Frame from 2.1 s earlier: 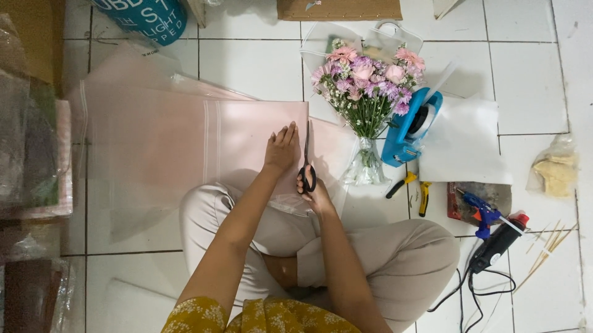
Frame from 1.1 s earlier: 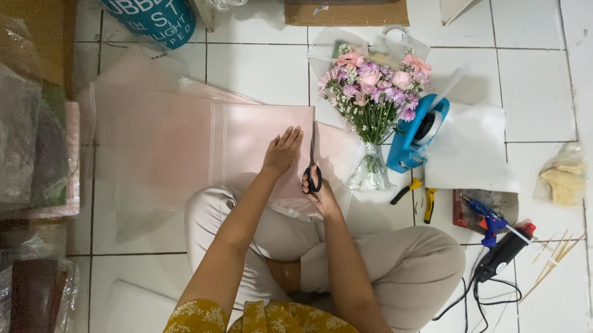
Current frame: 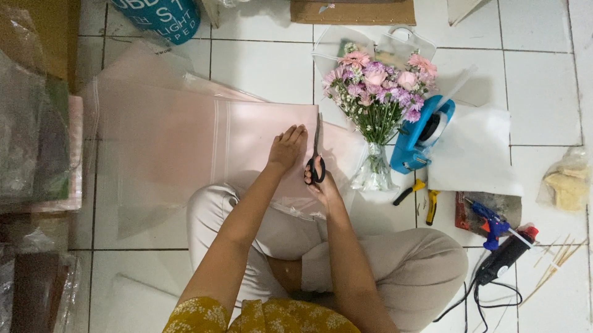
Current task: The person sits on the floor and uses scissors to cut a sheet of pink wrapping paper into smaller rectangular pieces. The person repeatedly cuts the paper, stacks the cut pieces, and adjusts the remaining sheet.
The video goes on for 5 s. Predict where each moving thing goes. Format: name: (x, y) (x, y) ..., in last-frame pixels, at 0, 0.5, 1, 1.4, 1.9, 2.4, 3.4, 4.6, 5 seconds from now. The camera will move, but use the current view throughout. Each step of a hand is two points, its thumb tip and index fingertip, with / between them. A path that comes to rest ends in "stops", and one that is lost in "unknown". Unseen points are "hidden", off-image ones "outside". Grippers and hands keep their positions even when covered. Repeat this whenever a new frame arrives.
black-handled scissors: (316, 154) (317, 150) (317, 146) (313, 146) (312, 143) (314, 143) (333, 159) (346, 198) (346, 198)
small pink wrapping paper piece: (264, 150) (264, 150) (263, 151) (263, 152) (263, 151) (263, 150) (263, 148) (289, 158) (286, 160)
large pink wrapping paper sheet: (190, 141) (190, 141) (189, 142) (189, 143) (189, 143) (190, 142) (190, 140) (224, 134) (210, 138)
left hand: (297, 150)/(304, 133) (297, 150)/(304, 132) (299, 151)/(304, 134) (299, 153)/(303, 134) (299, 155)/(304, 133) (299, 155)/(303, 133) (298, 144)/(294, 124) (190, 141)/(179, 149) (277, 161)/(270, 136)
right hand: (317, 154)/(306, 169) (318, 150)/(307, 165) (317, 146)/(307, 161) (318, 144)/(308, 160) (317, 144)/(308, 159) (317, 143)/(308, 158) (323, 178)/(339, 167) (306, 188)/(301, 170) (302, 188)/(299, 171)

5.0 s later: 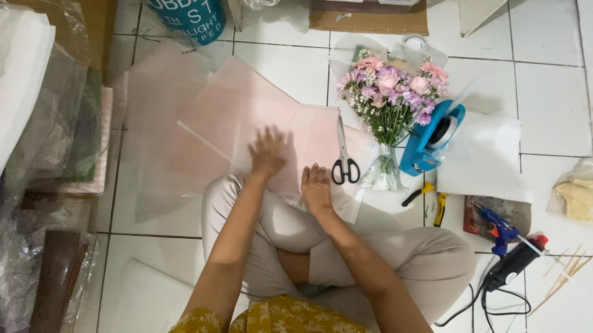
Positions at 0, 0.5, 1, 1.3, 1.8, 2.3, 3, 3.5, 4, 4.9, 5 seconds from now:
small pink wrapping paper piece: (295, 157) (295, 154) (314, 162) (318, 134) (313, 135) (302, 141) (283, 137) (279, 143) (303, 123) (280, 145) (282, 145)
large pink wrapping paper sheet: (243, 115) (243, 115) (243, 115) (243, 115) (243, 115) (243, 115) (243, 115) (238, 112) (249, 91) stops
left hand: (287, 158)/(281, 133) (278, 160)/(270, 143) (248, 128)/(255, 135) (264, 128)/(258, 122) (288, 150)/(277, 138) (302, 147)/(290, 130) (285, 160)/(268, 140) (285, 164)/(265, 142) (255, 143)/(236, 130) (279, 149)/(273, 132) (275, 141)/(262, 125)
right hand: (309, 185)/(307, 169) (311, 176)/(308, 171) (375, 155)/(369, 149) (375, 154)/(372, 154) (337, 157)/(337, 159) (328, 170)/(327, 166) (326, 150)/(326, 143) (354, 143)/(349, 127) (333, 164)/(355, 148) (292, 167)/(296, 142) (293, 160)/(300, 138)

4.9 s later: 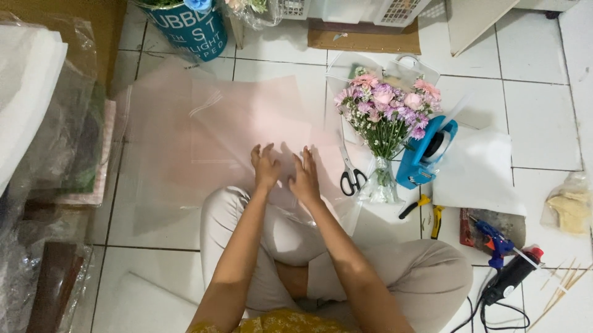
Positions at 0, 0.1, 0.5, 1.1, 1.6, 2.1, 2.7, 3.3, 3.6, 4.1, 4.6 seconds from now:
small pink wrapping paper piece: (278, 157) (280, 157) (285, 155) (291, 153) (293, 156) (295, 158) stops
left hand: (277, 161)/(272, 145) (273, 153)/(261, 138) (274, 141)/(271, 137) (289, 176)/(280, 150) (287, 170)/(271, 141) (294, 174)/(283, 150) (307, 177)/(300, 149) stops
right hand: (290, 179)/(294, 155) (291, 172)/(298, 150) (297, 177)/(302, 156) (302, 185)/(299, 180) (311, 188)/(315, 183) (311, 189)/(316, 184) (318, 185)/(321, 184) (409, 179)/(429, 174) (420, 160)/(422, 164) (411, 176)/(413, 179) (409, 183)/(409, 185)

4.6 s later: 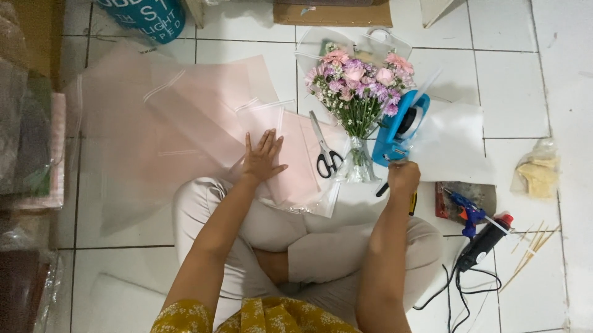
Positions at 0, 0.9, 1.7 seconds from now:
right hand: (395, 166)/(395, 168) (302, 161)/(308, 149) (314, 171)/(315, 166)

